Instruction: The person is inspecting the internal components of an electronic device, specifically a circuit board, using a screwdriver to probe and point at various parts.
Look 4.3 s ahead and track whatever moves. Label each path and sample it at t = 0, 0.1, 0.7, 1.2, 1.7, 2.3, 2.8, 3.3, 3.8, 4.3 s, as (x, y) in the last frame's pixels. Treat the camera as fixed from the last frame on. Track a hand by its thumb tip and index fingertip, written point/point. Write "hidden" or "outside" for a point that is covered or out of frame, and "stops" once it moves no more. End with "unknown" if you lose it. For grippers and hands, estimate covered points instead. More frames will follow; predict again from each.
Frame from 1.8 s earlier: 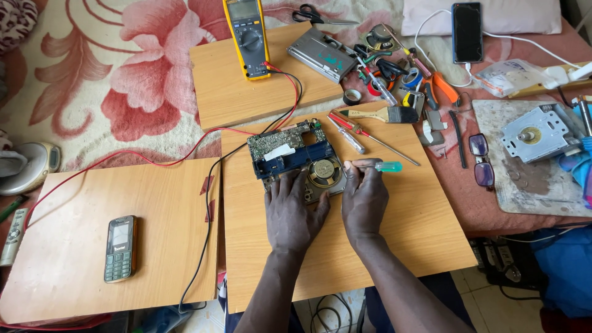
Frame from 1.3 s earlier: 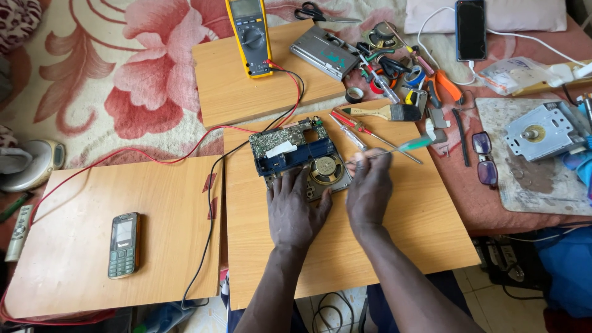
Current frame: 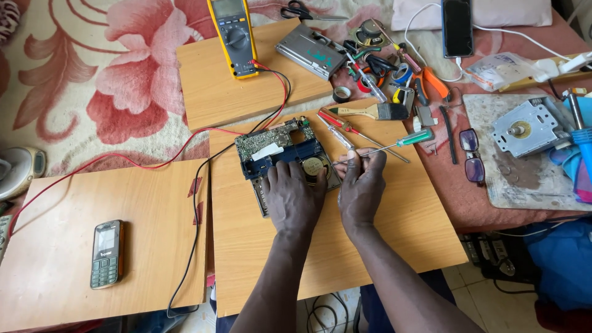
green-handled screwdriver: (388, 146) (387, 147) (389, 146) (386, 147) (383, 137) (354, 146) (355, 149) (352, 147) (347, 136) (351, 147)
gray radio casing with speaker: (298, 184) (298, 184) (298, 184) (298, 184) (298, 184) (298, 184) (297, 177) (297, 174) (293, 166) (294, 173)
left hand: (326, 172)/(299, 175) (332, 173)/(299, 176) (326, 167)/(301, 175) (325, 166)/(301, 175) (325, 165)/(299, 176) (323, 164)/(297, 175) (334, 189)/(298, 169) (320, 195)/(296, 161) (295, 178)/(286, 171) (316, 181)/(291, 172)
right hand: (353, 152)/(357, 150) (353, 153)/(357, 151) (351, 152)/(355, 153) (347, 158)/(352, 159) (362, 167)/(357, 163) (338, 175)/(332, 165) (345, 172)/(332, 163) (351, 167)/(329, 165) (352, 151)/(325, 153) (350, 161)/(327, 162)

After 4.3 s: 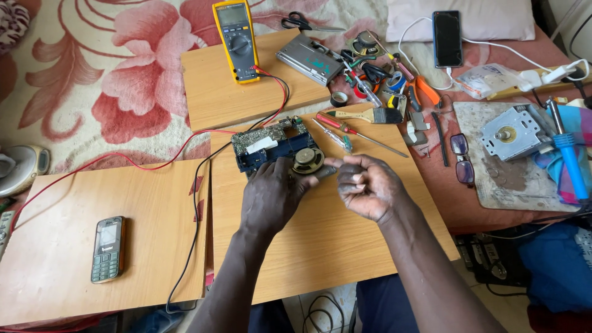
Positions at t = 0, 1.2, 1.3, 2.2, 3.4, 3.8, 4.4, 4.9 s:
green-handled screwdriver: (349, 148) (379, 162) (375, 161) (366, 140) (381, 163) (386, 165) (394, 164) (392, 160)
left hand: (316, 179)/(291, 170) (317, 177)/(295, 171) (318, 178)/(295, 171) (318, 175)/(296, 172) (321, 170)/(297, 170) (323, 162)/(296, 165) (324, 157)/(296, 168) (323, 155)/(295, 168)
right hand: (347, 161)/(326, 163) (348, 155)/(341, 155) (342, 156)/(338, 155) (332, 146)/(337, 150) (346, 166)/(352, 167) (347, 162)/(354, 165) (355, 163)/(360, 161) (349, 161)/(355, 160)

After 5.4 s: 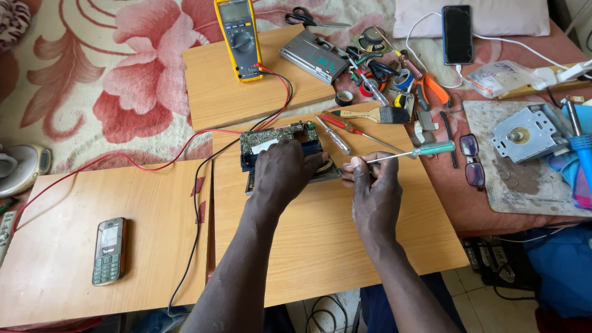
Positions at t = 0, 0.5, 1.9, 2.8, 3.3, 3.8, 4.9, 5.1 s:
green-handled screwdriver: (401, 155) (390, 158) (371, 133) (323, 136) (328, 136) hidden hidden hidden
gray radio casing with speaker: (295, 172) (296, 176) (297, 185) stops
left hand: (326, 155)/(300, 168) (326, 158)/(300, 169) (327, 183)/(305, 174) (260, 184)/(254, 176) (244, 167)/(238, 157) (256, 160)/(241, 159) (258, 168)/(244, 148) (256, 160)/(245, 148)
right hand: (356, 158)/(362, 159) (353, 165)/(359, 163) (362, 164)/(354, 163) (342, 162)/(336, 161) (348, 166)/(349, 157) (328, 167)/(327, 148) (333, 166)/(332, 144) (335, 164)/(333, 142)

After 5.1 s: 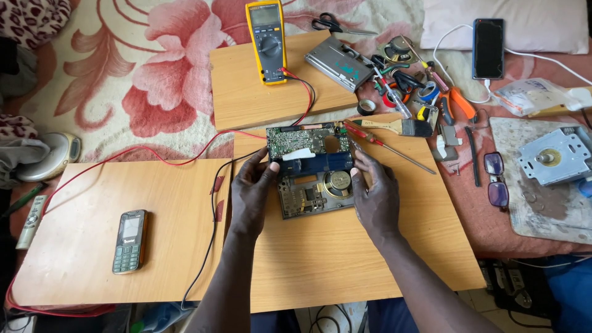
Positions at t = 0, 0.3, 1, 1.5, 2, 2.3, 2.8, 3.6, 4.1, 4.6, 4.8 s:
circuit board on dark blue frame: (309, 149) (310, 151) (314, 149) (316, 152) (310, 142) (310, 142) (296, 121) (327, 123) (330, 122) (342, 125) (343, 125)
gray radio casing with speaker: (315, 192) (315, 192) (315, 192) (317, 179) (317, 176) (317, 176) (310, 169) (315, 167) (311, 171) (311, 174) (311, 176)
left hand: (277, 164)/(266, 150) (277, 161)/(265, 149) (284, 140)/(263, 143) (281, 167)/(263, 156) (273, 152)/(271, 145) (272, 152)/(270, 144) (271, 124)/(261, 114) (281, 145)/(269, 137) (275, 187)/(273, 164) (281, 186)/(269, 152) (284, 165)/(276, 146)
right hand: (355, 173)/(355, 151) (353, 173)/(355, 152) (358, 159)/(359, 143) (360, 150)/(359, 134) (367, 159)/(376, 144) (360, 164)/(369, 142) (358, 163)/(370, 139) (341, 127)/(342, 110) (353, 129)/(353, 126) (367, 141)/(369, 145) (367, 139)/(369, 142)

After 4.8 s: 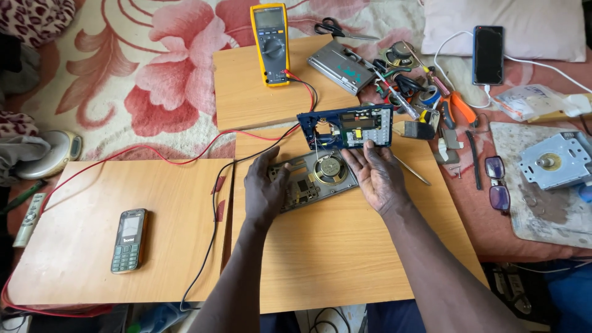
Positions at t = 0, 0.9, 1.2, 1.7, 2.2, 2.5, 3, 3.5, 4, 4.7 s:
circuit board on dark blue frame: (346, 128) (346, 129) (346, 129) (344, 129) (337, 126) (334, 126) (314, 141) (286, 160) (281, 157) (295, 167)
gray radio casing with speaker: (314, 179) (315, 179) (315, 178) (314, 178) (315, 178) (316, 178) (306, 180) (314, 178) (309, 179) (319, 196)
left hand: (286, 167)/(279, 148) (291, 174)/(295, 163) (290, 174)/(295, 163) (291, 175)/(297, 163) (291, 175)/(297, 163) (291, 174)/(297, 163) (253, 155)/(282, 155) (252, 159)/(264, 148) (251, 161)/(261, 144) (263, 155)/(280, 145)
right hand: (370, 142)/(372, 146) (376, 143)/(369, 140) (384, 138)/(372, 146) (391, 130)/(371, 138) (385, 129)/(376, 129) (380, 130)/(379, 130) (323, 152)/(334, 131) (282, 190)/(288, 175) (315, 194)/(317, 190) (329, 195)/(339, 209)

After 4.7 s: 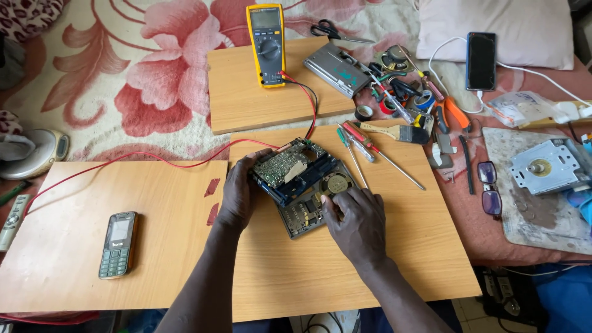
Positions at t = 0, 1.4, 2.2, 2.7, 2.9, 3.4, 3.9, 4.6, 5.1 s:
circuit board on dark blue frame: (292, 170) (306, 165) (311, 161) stops
left hand: (260, 157)/(278, 148) (271, 157)/(263, 160) (309, 176)/(270, 163) (323, 204)/(319, 185) (325, 209)/(323, 183) (324, 209)/(326, 194) (325, 208)/(330, 187) (326, 196)/(331, 178) (325, 196)/(332, 177)
right hand: (326, 199)/(336, 213) (332, 198)/(343, 220) (338, 203)/(346, 216) (341, 209)/(347, 224) (356, 202)/(359, 196) (362, 203)/(363, 184) (360, 197)/(359, 179) (386, 177)/(382, 169) (442, 132)/(439, 127)

